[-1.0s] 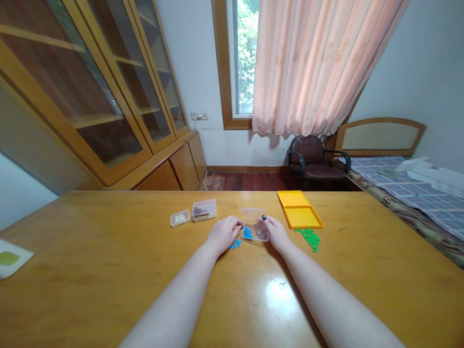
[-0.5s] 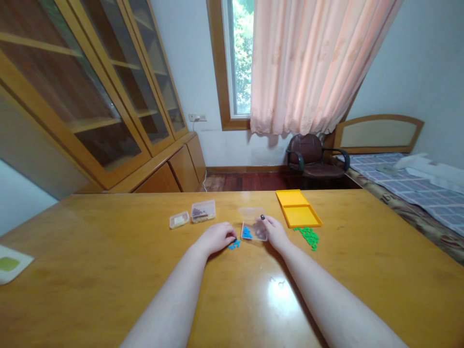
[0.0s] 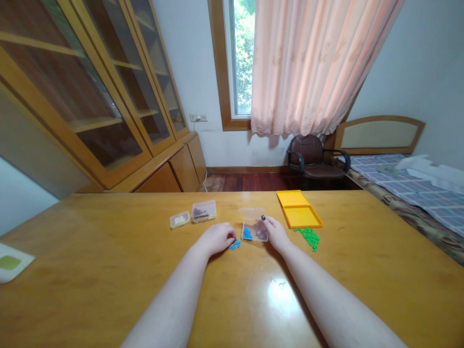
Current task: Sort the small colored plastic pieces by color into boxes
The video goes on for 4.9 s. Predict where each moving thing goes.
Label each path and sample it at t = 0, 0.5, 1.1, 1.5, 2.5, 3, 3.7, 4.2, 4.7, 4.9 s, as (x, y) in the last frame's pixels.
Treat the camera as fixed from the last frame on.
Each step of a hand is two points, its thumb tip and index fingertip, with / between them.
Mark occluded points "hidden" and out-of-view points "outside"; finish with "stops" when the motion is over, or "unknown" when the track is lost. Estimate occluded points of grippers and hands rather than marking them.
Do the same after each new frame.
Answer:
left hand: (233, 240)/(234, 241) (241, 230)/(243, 227) (237, 243)/(237, 243) (234, 241)/(235, 242) (238, 240)/(237, 241) (238, 242)/(236, 244) (233, 233)/(236, 233) (231, 243)/(233, 243) (234, 236)/(235, 237) (243, 231)/(246, 228)

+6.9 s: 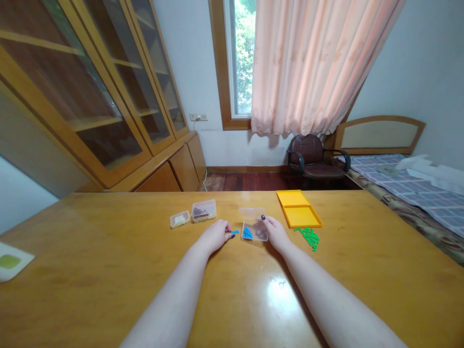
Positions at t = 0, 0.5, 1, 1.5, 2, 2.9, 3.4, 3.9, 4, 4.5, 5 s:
left hand: (232, 234)/(230, 232) (233, 234)/(230, 232) (231, 233)/(230, 234) (232, 235)/(233, 234) (231, 235)/(231, 236) (233, 231)/(233, 230) (232, 228)/(231, 230) (247, 232)/(250, 227) (243, 230)/(246, 226) (234, 230)/(235, 228) (234, 231)/(236, 230)

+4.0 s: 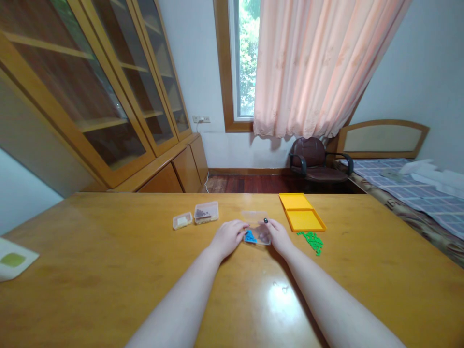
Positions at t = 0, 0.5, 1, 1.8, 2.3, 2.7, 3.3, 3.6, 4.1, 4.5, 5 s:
left hand: (245, 233)/(249, 228) (236, 232)/(237, 230) (237, 233)/(238, 233) (245, 229)/(248, 227) (240, 235)/(242, 235) (239, 227)/(241, 228) (249, 245)/(240, 210) (249, 244)/(246, 217) (245, 240)/(243, 220) (248, 231)/(245, 217) (248, 233)/(248, 219)
right hand: (264, 221)/(259, 224) (265, 221)/(260, 224) (264, 220)/(259, 224) (264, 220)/(259, 224) (264, 220)/(260, 224) (264, 220)/(260, 224) (266, 218)/(261, 221) (263, 228)/(257, 222) (265, 228)/(255, 220) (257, 233)/(256, 221) (255, 235)/(257, 223)

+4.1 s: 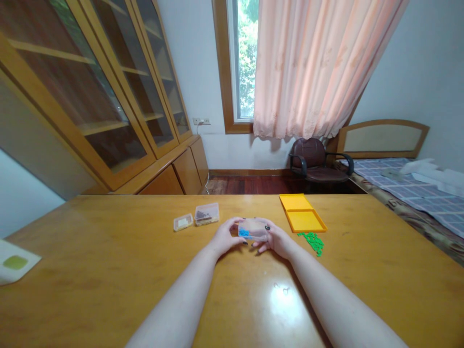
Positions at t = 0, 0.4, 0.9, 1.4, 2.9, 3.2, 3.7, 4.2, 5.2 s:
clear plastic box with hinged lid: (254, 230) (253, 231) (253, 232) (252, 232) (251, 231) (249, 224) (208, 207) stops
left hand: (246, 242)/(244, 222) (248, 233)/(246, 219) (248, 235)/(248, 220) (244, 225)/(246, 223) (248, 237)/(250, 224) (239, 229)/(242, 220) (203, 213)/(204, 207) (201, 211)/(202, 208) (213, 217)/(214, 215)
right hand: (265, 229)/(256, 221) (257, 235)/(257, 222) (256, 236)/(257, 224) (259, 227)/(256, 228) (261, 232)/(257, 224) (261, 232)/(258, 220) (267, 224)/(262, 219) (268, 226)/(262, 222) (322, 217)/(323, 219)

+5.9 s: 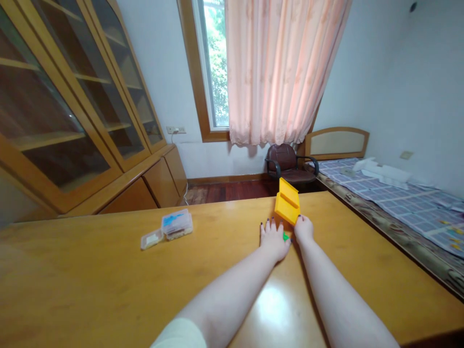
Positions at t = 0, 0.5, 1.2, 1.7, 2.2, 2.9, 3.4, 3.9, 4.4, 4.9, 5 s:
yellow hinged plastic box: (288, 202) (288, 202) (275, 203) (252, 209) (259, 208) (260, 209) (256, 211) (246, 212) stops
bunch of small green plastic pieces: (286, 237) hidden hidden (228, 249) (224, 257) (221, 256) stops
left hand: (289, 239)/(279, 222) (290, 235)/(293, 226) (247, 238)/(251, 229) (232, 247)/(230, 233) (239, 226)/(237, 227) (228, 233)/(229, 231) (227, 241)/(228, 240) (221, 235)/(222, 235) (223, 238)/(221, 240) stops
right hand: (299, 216)/(293, 217) (297, 216)/(291, 217) (283, 217)/(278, 216) (260, 219)/(258, 218) (265, 217)/(262, 215) (265, 217)/(264, 217) (260, 218)/(260, 219) (253, 221)/(253, 220) stops

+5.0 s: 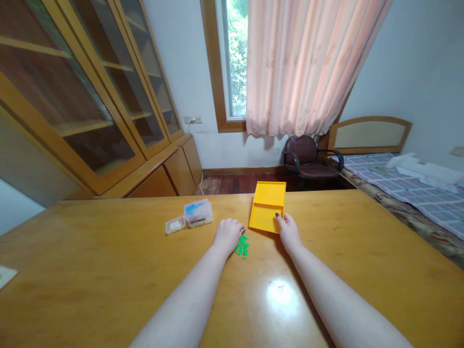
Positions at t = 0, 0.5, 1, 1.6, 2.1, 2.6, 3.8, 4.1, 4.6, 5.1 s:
left hand: (243, 230)/(243, 230) (241, 227)/(240, 229) (239, 229)/(240, 230) (241, 229)/(240, 230) (247, 226)/(248, 226) (242, 224)/(245, 217) (244, 236)/(246, 236) stops

